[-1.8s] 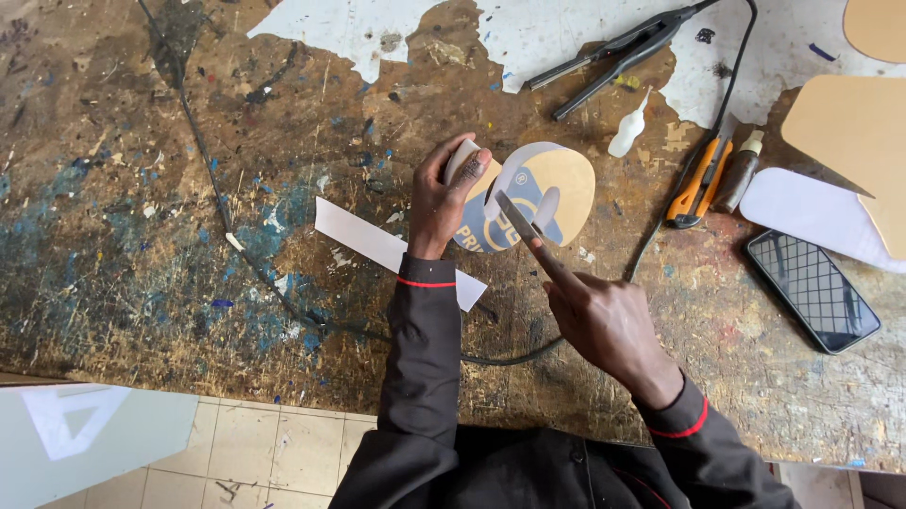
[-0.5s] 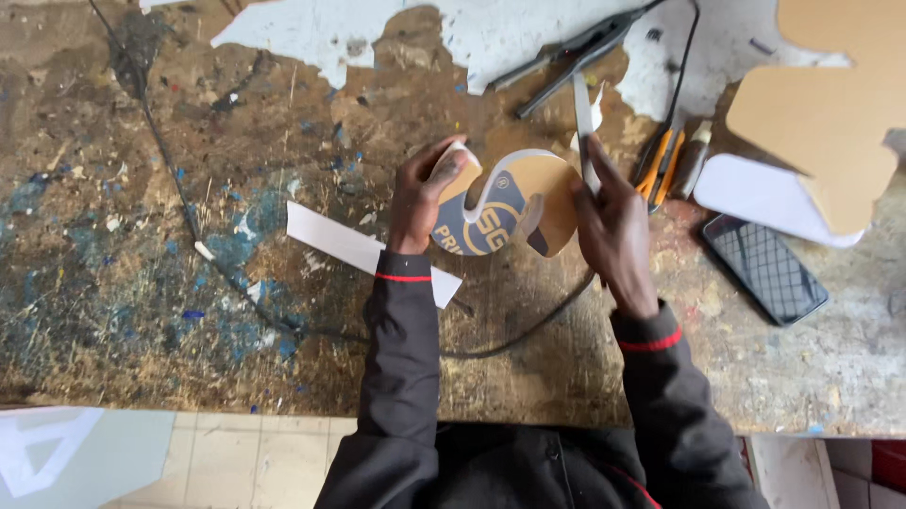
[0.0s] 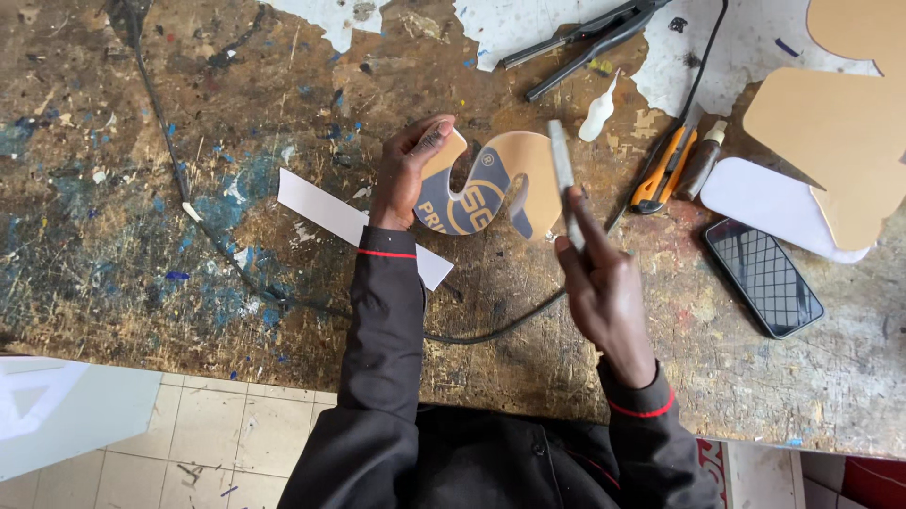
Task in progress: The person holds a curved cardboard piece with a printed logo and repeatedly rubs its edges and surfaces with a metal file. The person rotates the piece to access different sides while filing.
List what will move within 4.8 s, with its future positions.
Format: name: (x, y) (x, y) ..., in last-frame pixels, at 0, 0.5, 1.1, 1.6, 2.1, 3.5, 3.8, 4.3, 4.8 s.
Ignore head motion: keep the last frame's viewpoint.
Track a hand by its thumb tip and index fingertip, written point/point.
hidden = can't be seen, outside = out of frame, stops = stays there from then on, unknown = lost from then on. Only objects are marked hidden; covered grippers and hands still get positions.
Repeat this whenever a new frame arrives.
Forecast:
S-shaped cardboard piece with blue logo: (484, 185) (495, 187) (518, 192) (531, 187) (529, 176) (507, 161) (507, 170) (514, 181) (513, 190)
flat metal file: (565, 177) (543, 146) (538, 187) (602, 138) (576, 143) (542, 180) (542, 182) (578, 138) (517, 171)
left hand: (447, 127)/(447, 113) (480, 161)/(468, 110) (516, 179)/(504, 116) (517, 217)/(500, 105) (508, 181)/(484, 113) (502, 165)/(467, 103) (472, 140)/(456, 106) (470, 143)/(468, 116) (472, 149)/(470, 124)
right hand: (564, 243)/(574, 194) (547, 222)/(550, 172) (544, 266)/(543, 215) (598, 201)/(603, 152) (583, 220)/(587, 166) (549, 246)/(546, 196) (543, 248)/(550, 196) (570, 212)/(567, 158) (522, 231)/(522, 179)

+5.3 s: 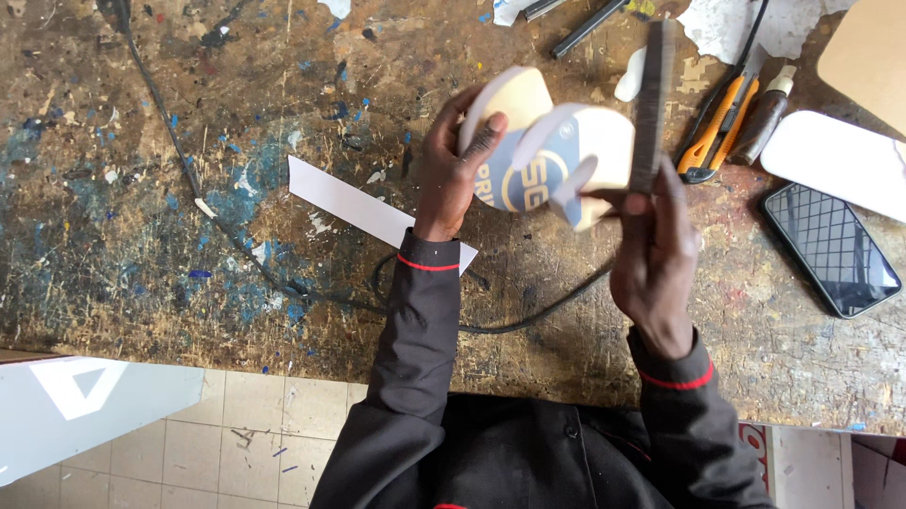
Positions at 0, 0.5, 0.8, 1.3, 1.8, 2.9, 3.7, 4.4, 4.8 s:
S-shaped cardboard piece with blue logo: (544, 153) (523, 98) (531, 95) (529, 93) (500, 85) (494, 90) (491, 111) (493, 135) (494, 144)
flat metal file: (650, 113) (516, 172) (529, 154) (512, 161) (493, 175) (494, 147) (501, 162) (495, 165) (510, 153)
left hand: (499, 122)/(489, 93) (467, 122)/(429, 84) (482, 140)/(439, 79) (473, 155)/(432, 86) (443, 157)/(393, 88) (462, 128)/(404, 74) (461, 108)/(420, 69) (457, 105)/(432, 72) (466, 111)/(447, 79)
right hand: (632, 197)/(643, 147) (534, 246)/(532, 177) (545, 226)/(545, 151) (521, 226)/(523, 145) (519, 255)/(511, 174) (532, 216)/(510, 149) (539, 246)/(523, 183) (546, 236)/(509, 191) (547, 230)/(517, 184)

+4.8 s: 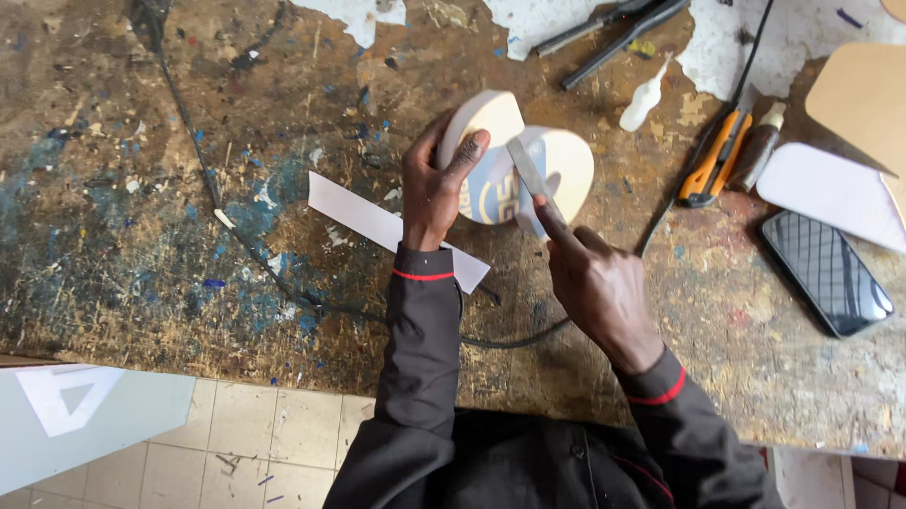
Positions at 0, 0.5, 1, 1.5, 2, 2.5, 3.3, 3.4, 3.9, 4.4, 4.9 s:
S-shaped cardboard piece with blue logo: (512, 164) (512, 163) (513, 160) (512, 159) (512, 161) (510, 158) (535, 158) (536, 156) (534, 162) (535, 160) (531, 147)
flat metal file: (528, 173) (521, 196) (529, 220) (520, 193) (538, 174) (519, 205) (588, 165) (563, 201) (603, 146) (573, 165) (540, 174)
left hand: (489, 132)/(470, 104) (488, 134)/(469, 103) (476, 131)/(459, 100) (485, 146)/(464, 107) (495, 147)/(463, 107) (496, 146)/(461, 102) (529, 158)/(492, 100) (524, 161)/(488, 103) (529, 173)/(498, 108) (525, 170)/(493, 107) (508, 162)/(474, 103)
right hand: (561, 246)/(534, 201) (559, 265)/(532, 223) (555, 271)/(542, 221) (550, 259)/(541, 212) (564, 247)/(550, 199) (547, 272)/(529, 230) (600, 241)/(595, 196) (572, 271)/(566, 225) (606, 220)/(606, 173) (580, 234)/(580, 189) (553, 224)/(547, 183)

